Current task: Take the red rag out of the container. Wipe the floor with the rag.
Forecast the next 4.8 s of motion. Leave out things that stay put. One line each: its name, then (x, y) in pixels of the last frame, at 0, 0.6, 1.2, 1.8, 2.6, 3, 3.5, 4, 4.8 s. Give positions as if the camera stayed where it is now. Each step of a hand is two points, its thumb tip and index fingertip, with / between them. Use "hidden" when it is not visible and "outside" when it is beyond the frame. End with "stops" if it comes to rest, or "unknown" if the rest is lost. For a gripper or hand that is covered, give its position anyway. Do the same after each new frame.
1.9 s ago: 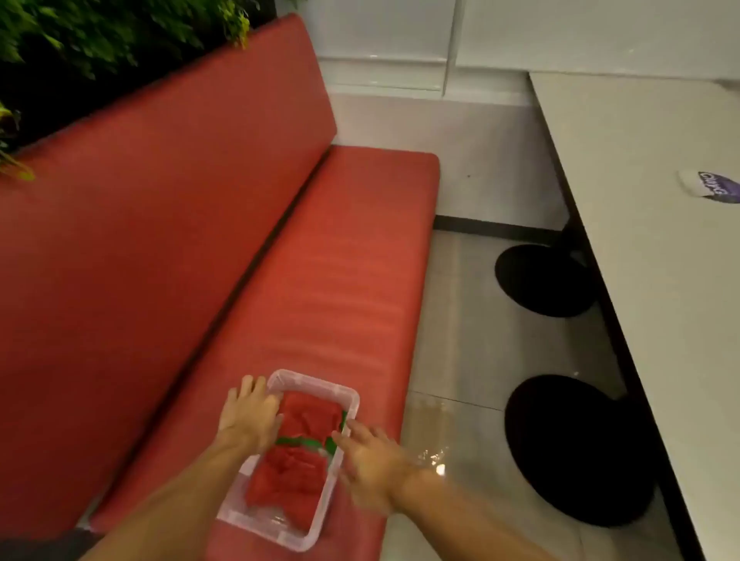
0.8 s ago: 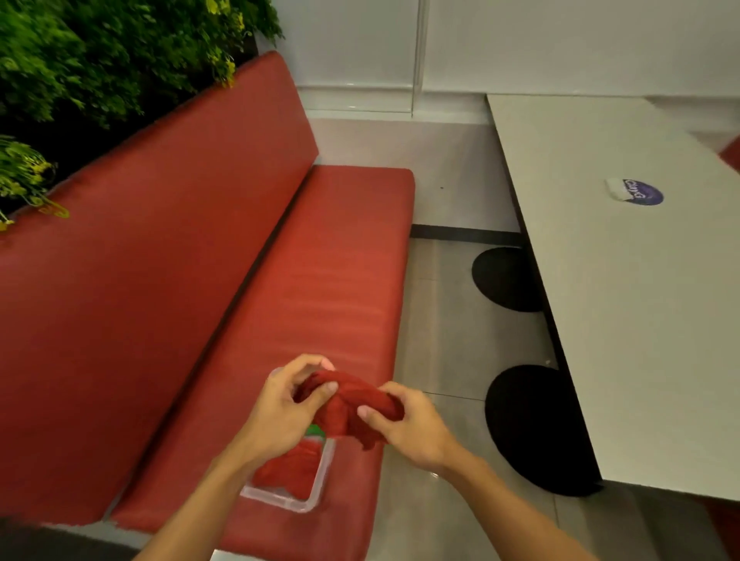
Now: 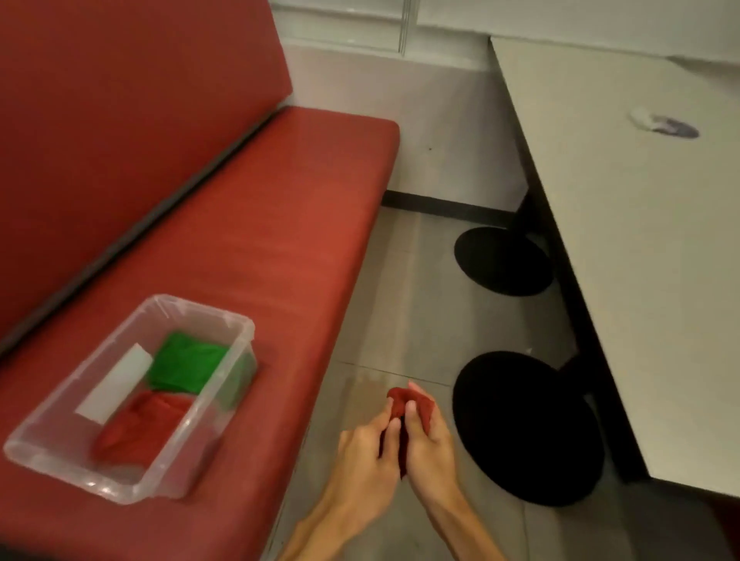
red rag: (407, 414) (374, 457) (395, 423) (404, 377) (375, 377) (358, 376) (360, 380) (345, 403) (347, 403)
left hand: (395, 414)/(402, 389) (348, 445)/(357, 428) (341, 424)/(334, 406) (343, 414)/(339, 399) (341, 417)/(339, 400) (346, 419)/(340, 400) (346, 419)/(340, 399) (328, 420)/(323, 404) (324, 423)/(318, 406)
right hand: (408, 402)/(402, 384) (359, 454)/(365, 450) (392, 417)/(391, 417) (405, 388)/(405, 379) (378, 389)/(378, 366) (356, 391)/(358, 366) (368, 391)/(362, 369) (356, 410)/(342, 390) (358, 409)/(344, 390)

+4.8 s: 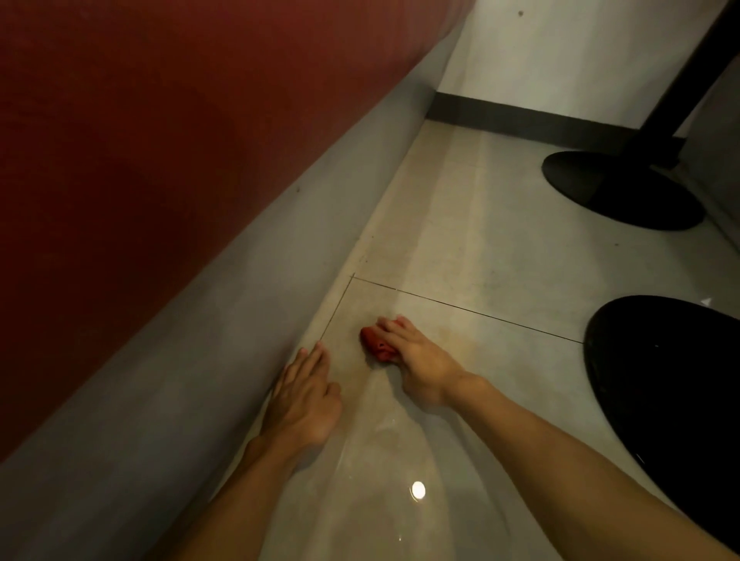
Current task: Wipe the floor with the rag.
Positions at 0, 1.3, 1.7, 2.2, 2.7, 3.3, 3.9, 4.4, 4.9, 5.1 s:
red rag: (378, 344) (496, 307) (427, 323) (444, 329) (436, 389) (566, 359) (429, 352) (528, 373) (417, 409) (450, 376)
left hand: (330, 372)/(323, 341) (373, 354)/(369, 326) (376, 356)/(371, 325) (376, 357)/(372, 326) (365, 359)/(371, 325) (406, 361)/(403, 335) (399, 358)/(402, 334) (395, 360)/(403, 336) (355, 360)/(368, 347) (327, 403)/(314, 371)
right hand: (399, 358)/(376, 319) (503, 323)/(484, 303) (432, 341)/(427, 305) (450, 352)/(444, 310) (453, 396)/(428, 371) (571, 389)/(572, 348) (431, 381)/(432, 331) (532, 397)/(543, 352) (436, 427)/(411, 386) (458, 394)/(451, 355)

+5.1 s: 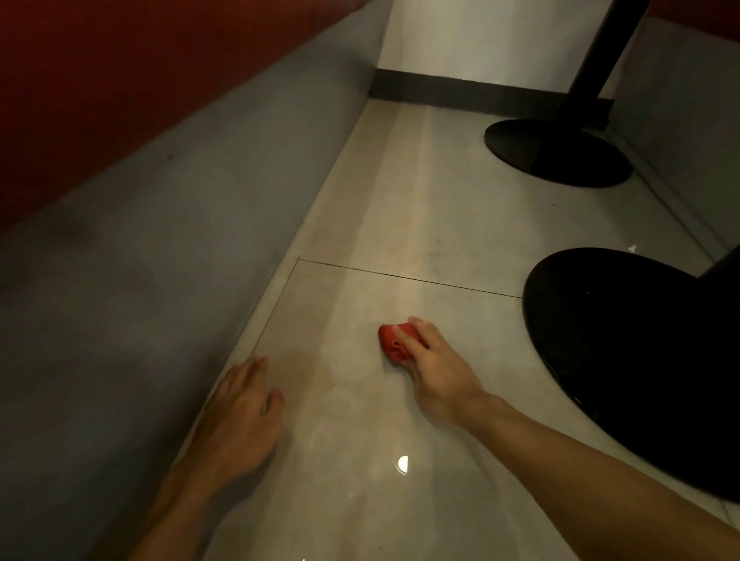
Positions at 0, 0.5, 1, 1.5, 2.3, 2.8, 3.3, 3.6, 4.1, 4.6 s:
red rag: (397, 342) (315, 360) (266, 377) (256, 379) (315, 379) (458, 338) (515, 381) (506, 368) (473, 356) (456, 383)
left hand: (274, 382)/(261, 354) (257, 404)/(236, 362) (230, 432)/(226, 375) (233, 426)/(220, 374) (245, 423)/(229, 378) (336, 374)/(334, 346) stops
right hand: (405, 358)/(397, 322) (329, 377)/(315, 337) (277, 400)/(260, 352) (265, 397)/(254, 348) (332, 389)/(307, 362) (473, 361)/(462, 322) (535, 404)/(520, 357) (520, 392)/(517, 348) (478, 382)/(488, 336) (475, 409)/(467, 357)

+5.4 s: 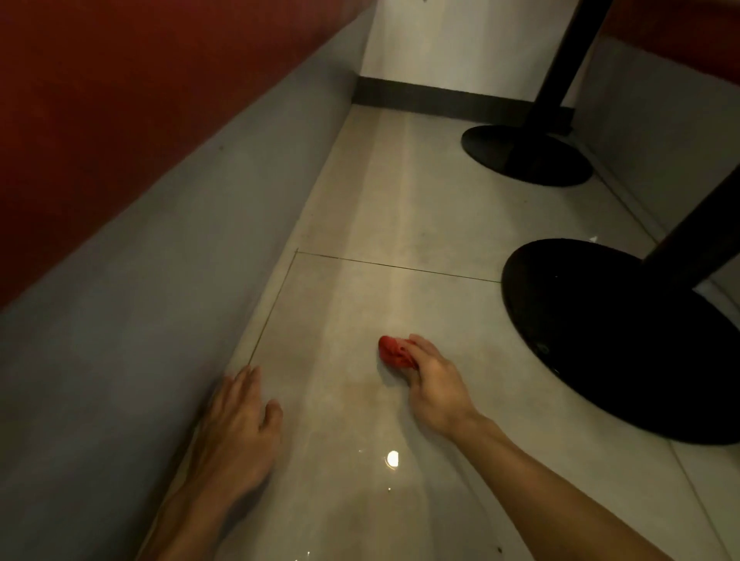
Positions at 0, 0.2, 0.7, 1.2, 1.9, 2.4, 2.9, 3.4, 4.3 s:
red rag: (395, 353) (354, 328) (355, 361) (336, 405) (280, 394) (274, 442) (235, 487) (217, 541) outside
left hand: (272, 393)/(252, 361) (259, 423)/(248, 373) (255, 410)/(245, 370) (258, 413)/(246, 370) (240, 412)/(240, 377) (264, 456)/(274, 388) (235, 522)/(225, 476) outside/(216, 520) outside
right hand: (411, 372)/(398, 336) (360, 345)/(359, 306) (373, 376)/(354, 340) (348, 411)/(322, 396) (284, 413)/(281, 366) (277, 458)/(261, 399) (375, 433)/(352, 413) (373, 475)/(355, 435) (369, 472)/(354, 431)

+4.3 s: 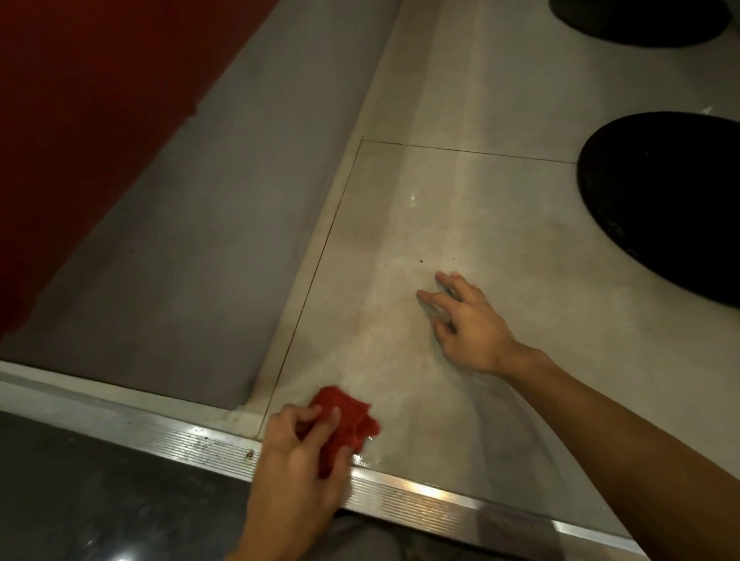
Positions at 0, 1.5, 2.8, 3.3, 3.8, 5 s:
red rag: (341, 426) (376, 330) (385, 356) (423, 398) (407, 371) (393, 388)
left hand: (347, 454)/(341, 415) (367, 346)/(375, 326) (383, 380)/(390, 351) (416, 424)/(432, 401) (415, 397)/(410, 368) (398, 410)/(393, 388)
right hand: (435, 317)/(422, 286) (475, 325)/(471, 293) (480, 329)/(475, 297) (492, 333)/(488, 297) stops

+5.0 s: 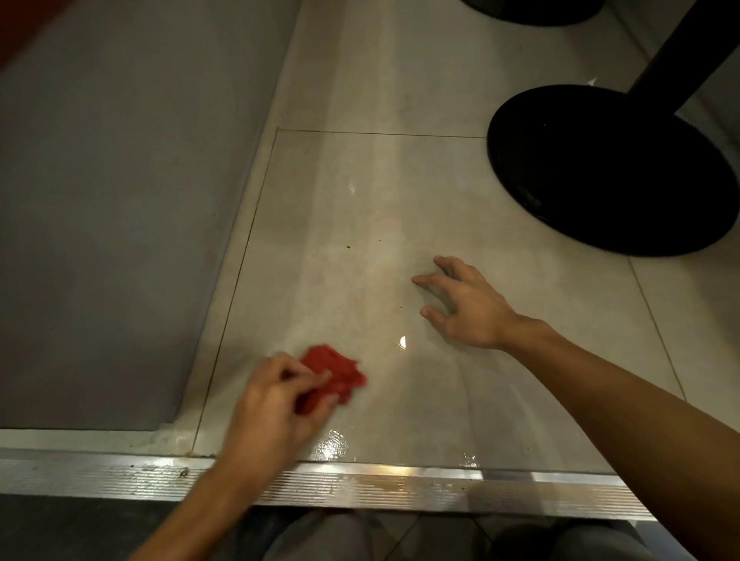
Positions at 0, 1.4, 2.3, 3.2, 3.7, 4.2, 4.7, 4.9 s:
red rag: (330, 376) (472, 297) (497, 351) (453, 155) (477, 205) (473, 185) (414, 229) (409, 277)
left hand: (337, 397)/(330, 376) (465, 267)/(451, 281) (473, 289)/(479, 309) (364, 226)/(342, 214) (358, 226)/(341, 213) (361, 227)/(343, 212) (356, 232)/(341, 213) (352, 235)/(341, 213)
right hand: (422, 309)/(416, 276) (491, 295)/(476, 273) (501, 309)/(489, 316) (471, 160)/(458, 151) (491, 226)/(481, 206) (493, 194)/(482, 178) (429, 243)/(407, 218) (426, 291)/(398, 268)

